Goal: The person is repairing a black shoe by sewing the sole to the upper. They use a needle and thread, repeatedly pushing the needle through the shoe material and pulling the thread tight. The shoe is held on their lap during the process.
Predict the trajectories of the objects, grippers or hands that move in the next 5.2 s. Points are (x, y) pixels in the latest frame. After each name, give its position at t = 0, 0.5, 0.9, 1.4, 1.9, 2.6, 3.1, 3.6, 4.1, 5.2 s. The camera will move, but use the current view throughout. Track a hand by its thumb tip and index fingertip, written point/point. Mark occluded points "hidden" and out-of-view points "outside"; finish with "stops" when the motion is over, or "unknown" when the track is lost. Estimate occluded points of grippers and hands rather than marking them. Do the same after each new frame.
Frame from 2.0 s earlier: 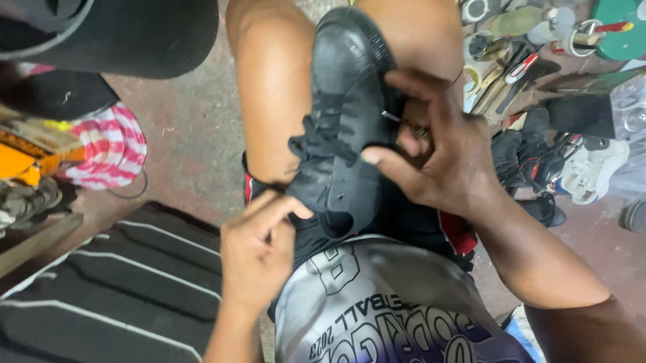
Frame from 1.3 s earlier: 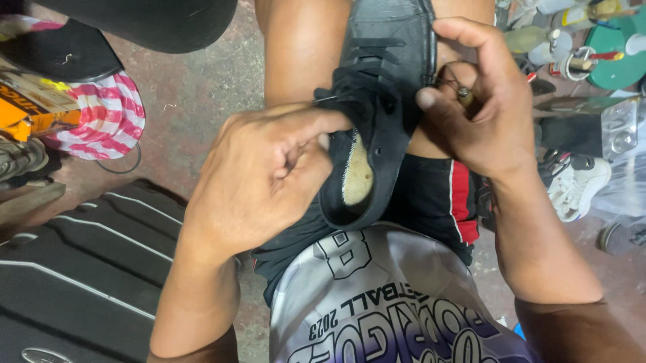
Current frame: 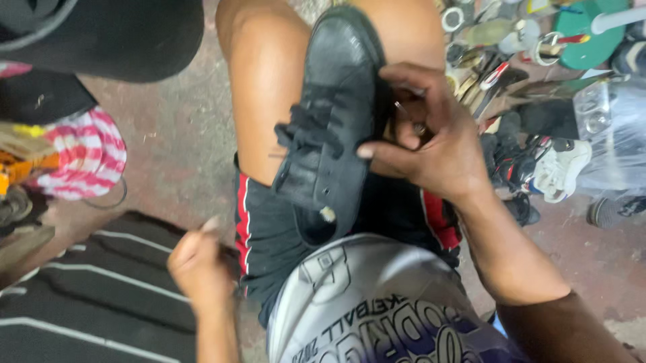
black lace-up sneaker: (333, 126) (335, 126) (333, 130) (330, 134) (331, 135) (336, 137) (326, 150) (341, 138) (333, 143) (349, 128)
wooden-handled stitching awl: (416, 125) (416, 129) (416, 140) (415, 141) (450, 113) hidden hidden (397, 129) (396, 123) hidden
left hand: (214, 229)/(216, 255) (327, 215)/(319, 211) (325, 197)/(322, 174) (325, 190)/(318, 171) (334, 205)/(343, 186) (337, 210)/(340, 184) (317, 221)/(316, 165) (320, 197)/(332, 136) (327, 216)/(331, 172) (373, 199)/(369, 163)
right hand: (361, 152)/(390, 75) (364, 159)/(385, 80) (372, 178)/(392, 75) (374, 172)/(396, 118) (416, 124)/(412, 135) (406, 107)/(411, 95) (466, 137)/(448, 120) (416, 153)/(397, 124) (422, 153)/(399, 121) (429, 150)/(416, 128)

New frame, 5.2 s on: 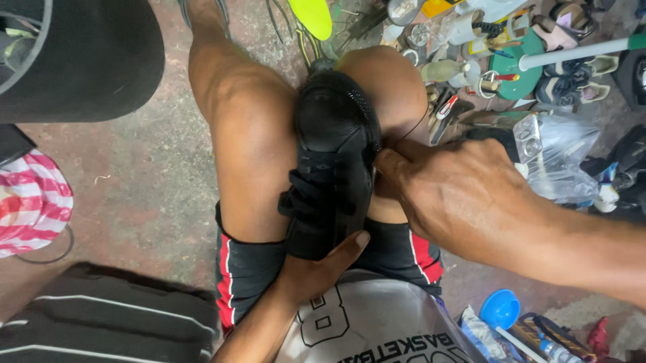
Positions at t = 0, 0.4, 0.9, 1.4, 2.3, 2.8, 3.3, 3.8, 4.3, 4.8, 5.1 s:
black lace-up sneaker: (333, 166) (334, 163) (343, 159) (338, 155) (338, 147) (323, 156) (336, 158) (314, 162) (294, 171) (291, 175) (295, 179)
wooden-handled stitching awl: hidden hidden (444, 175) (444, 175) (444, 175) (444, 175) (444, 175) (444, 175) (405, 166) (381, 161) (374, 166)
black sewing thread: (416, 125) (413, 130) (409, 135) (413, 134) (422, 134) (416, 121) (461, 123) (407, 119) (407, 109) (396, 107) (401, 109)
left hand: (362, 237)/(355, 200) (359, 239)/(352, 203) (181, 289)/(173, 280) (275, 260)/(268, 255) (320, 270)/(322, 267) (316, 248)/(309, 250) (326, 309)/(323, 303) (313, 242)/(314, 249) (308, 216)/(310, 219) (303, 218)/(305, 214) (304, 217)/(306, 211)
right hand: (415, 190)/(400, 167) (395, 189)/(383, 158) (352, 275)/(351, 218) (331, 240)/(334, 217) (333, 226)/(339, 213) (335, 247)/(342, 231) (342, 242)/(347, 225) (335, 263)/(341, 243) (409, 199)/(420, 155) (417, 169)/(413, 166) (416, 169)/(410, 168)

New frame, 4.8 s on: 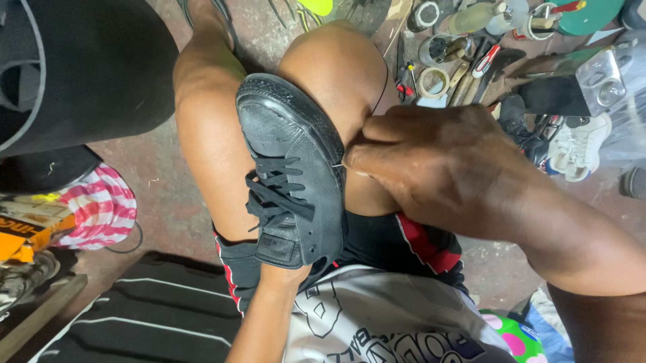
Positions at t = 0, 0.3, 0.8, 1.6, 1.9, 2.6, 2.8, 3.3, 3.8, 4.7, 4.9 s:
black lace-up sneaker: (295, 173) (300, 176) (294, 176) (293, 180) (288, 186) (307, 156) (318, 180) (295, 159) (293, 157) (297, 189) (301, 186)
wooden-handled stitching awl: (343, 166) (340, 171) (355, 162) (372, 150) (376, 162) (372, 181) (370, 187) (367, 203) (378, 189) (400, 164) (392, 180)
black sewing thread: (382, 93) (387, 94) (381, 102) (354, 156) (354, 164) (390, 113) (358, 178) (336, 197) (378, 142) (362, 156) (363, 162)
left hand: (308, 216)/(311, 211) (309, 214)/(312, 208) (315, 228)/(316, 216) (307, 251)/(312, 234) (250, 277)/(251, 266) (328, 186)/(324, 182) (300, 188)/(286, 166) (360, 204)/(345, 127) (371, 210)/(334, 132) (291, 281)/(292, 269) (305, 266)/(300, 263)
right hand: (382, 171)/(371, 170) (386, 170)/(372, 172) (361, 189)/(360, 178) (377, 161)/(412, 140) (374, 173)/(413, 158) (362, 242)/(356, 183) (354, 176)/(369, 161) (347, 203)/(351, 190) (529, 55)/(517, 48) (384, 191)/(370, 128) (354, 231)/(348, 139)

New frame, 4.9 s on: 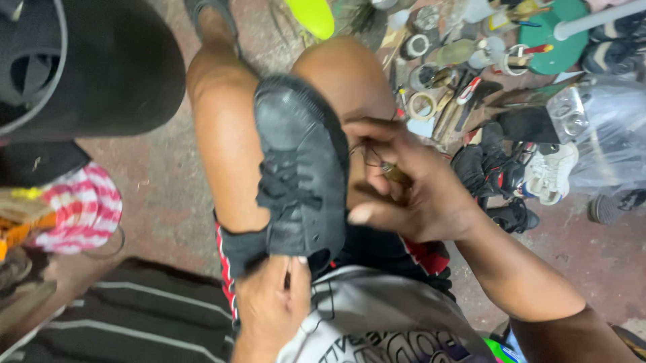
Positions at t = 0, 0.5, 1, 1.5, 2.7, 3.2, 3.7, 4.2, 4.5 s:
black lace-up sneaker: (305, 171) (292, 174) (300, 170) (303, 176) stops
wooden-handled stitching awl: (389, 169) (353, 153) (364, 154) (368, 159) (370, 151) (365, 178) (370, 170) (406, 167) (360, 175)
black sewing thread: (363, 149) (350, 146) (365, 137) hidden (389, 114) stops
left hand: (302, 258)/(297, 255) (251, 248)/(272, 224) (291, 245)/(288, 245) (256, 273)/(267, 282) (291, 280)/(283, 254) (309, 231)/(320, 236) (308, 251)/(310, 227) (308, 255)/(316, 230) (312, 259)/(320, 233)
right hand: (353, 216)/(349, 131) (331, 209)/(317, 129) (334, 206)/(326, 132) (335, 201)/(327, 138) (334, 188)/(330, 137) (336, 214)/(329, 141) (343, 208)/(350, 135) (377, 175)/(379, 185) (327, 168)/(341, 169)

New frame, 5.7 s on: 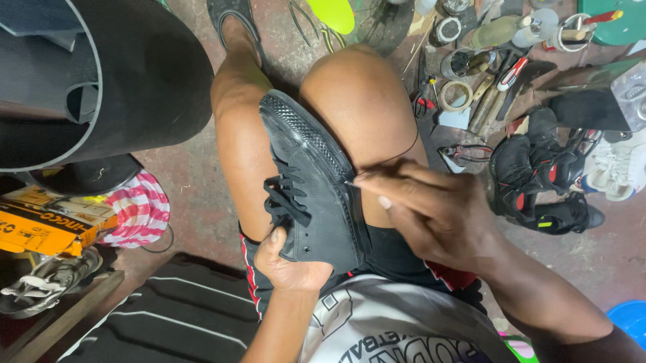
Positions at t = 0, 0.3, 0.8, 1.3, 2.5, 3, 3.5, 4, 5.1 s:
black lace-up sneaker: (318, 190) (312, 186) (315, 182) (317, 175) (321, 170) (302, 184) (300, 182) (297, 180) (318, 182)
wooden-handled stitching awl: (355, 186) (341, 185) (348, 178) (335, 173) hidden (384, 198) (384, 198) (384, 198) (347, 178)
left hand: (276, 233)/(299, 181) (275, 237)/(299, 181) (295, 250)/(311, 202) (344, 257)/(342, 225) (352, 233)/(348, 212) (242, 283)/(252, 284) (311, 247)/(302, 233) (311, 278)/(313, 277) (329, 213)/(327, 194)
right hand: (387, 193)/(366, 176) (375, 196)/(353, 175) (382, 194)/(358, 171) (388, 203)/(360, 170) (362, 193)/(355, 176) (309, 296)/(281, 237) (309, 248)/(312, 236) (304, 246)/(307, 238) (381, 175)/(375, 179)

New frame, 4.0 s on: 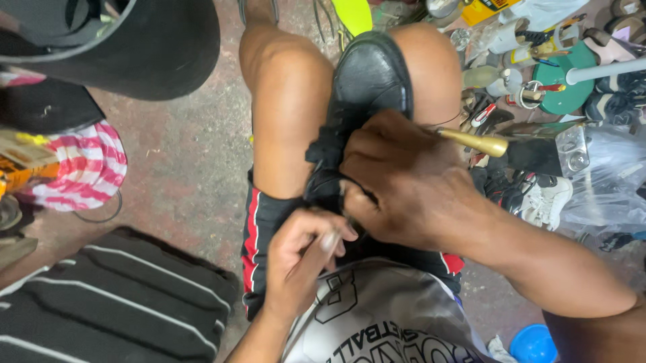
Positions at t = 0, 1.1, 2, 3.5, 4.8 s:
black lace-up sneaker: (363, 116) (338, 151) (339, 151) (330, 153) (395, 106)
wooden-handled stitching awl: (464, 139) (414, 124) hidden (424, 132) (425, 137)
black sewing thread: (449, 120) hidden hidden (402, 139) (411, 142)
left hand: (334, 231)/(337, 231) (343, 184)/(344, 166) (346, 181)/(350, 166) (335, 189)/(342, 181) (414, 137)/(415, 129)
right hand: (350, 187)/(356, 178) (446, 129)/(444, 129) (451, 158)/(449, 143) (411, 148)/(459, 138) (427, 159)/(439, 143)

